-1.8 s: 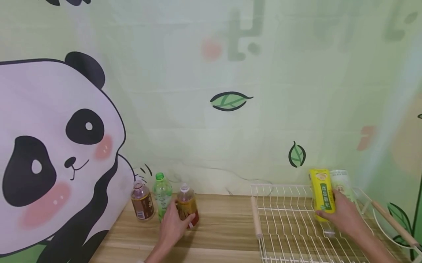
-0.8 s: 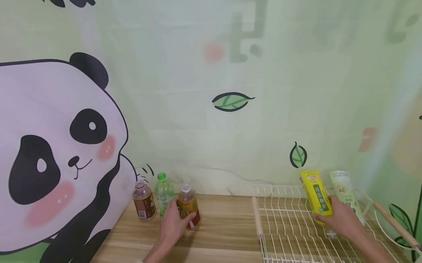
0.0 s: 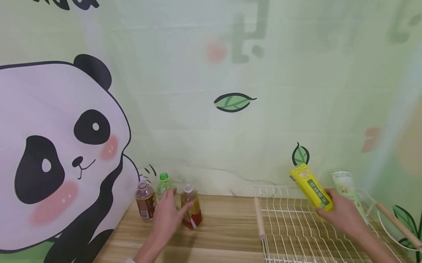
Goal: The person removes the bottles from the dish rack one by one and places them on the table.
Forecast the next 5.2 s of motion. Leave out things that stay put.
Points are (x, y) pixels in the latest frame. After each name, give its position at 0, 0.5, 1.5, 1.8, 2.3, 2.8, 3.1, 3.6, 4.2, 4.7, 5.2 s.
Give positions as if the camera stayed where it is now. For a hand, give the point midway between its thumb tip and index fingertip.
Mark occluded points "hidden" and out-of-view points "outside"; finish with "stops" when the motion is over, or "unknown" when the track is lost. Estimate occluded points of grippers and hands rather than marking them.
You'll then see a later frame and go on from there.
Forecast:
yellow bottle: (314, 191) (298, 188) (264, 202) (264, 205) (260, 206) (239, 195) (231, 195) (224, 204) (218, 208) stops
left hand: (184, 191) (193, 183) (250, 192) (252, 196) (247, 199) (231, 192) (223, 191) (216, 196) (212, 200) stops
right hand: (309, 194) (294, 191) (262, 197) (258, 200) (255, 198) (277, 181) (299, 179) (329, 182) (336, 193) (338, 198) (338, 203)

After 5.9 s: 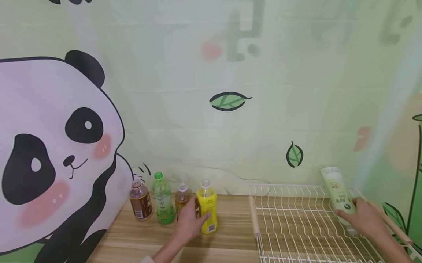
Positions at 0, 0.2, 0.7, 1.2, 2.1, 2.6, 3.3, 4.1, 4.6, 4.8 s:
pale green and white bottle: (340, 197) (335, 193) (312, 178) (288, 182) (266, 202) (263, 204) (255, 194) (241, 198) (238, 206) (237, 207)
left hand: (204, 198) (203, 195) (202, 178) (222, 172) (255, 193) (253, 196) (246, 191) (237, 195) (235, 201) (234, 201)
right hand: (330, 200) (327, 194) (308, 184) (289, 182) (269, 197) (264, 198) (262, 189) (273, 229) (270, 244) (271, 247)

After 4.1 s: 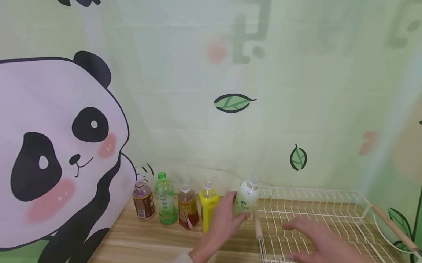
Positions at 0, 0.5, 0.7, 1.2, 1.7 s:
pale green and white bottle: (245, 201) (241, 209) (240, 210) (237, 210) (237, 210)
left hand: (240, 197) (238, 203) (237, 203) (234, 203) (233, 204)
right hand: (275, 232) (273, 247) (274, 250) (275, 254) (275, 254)

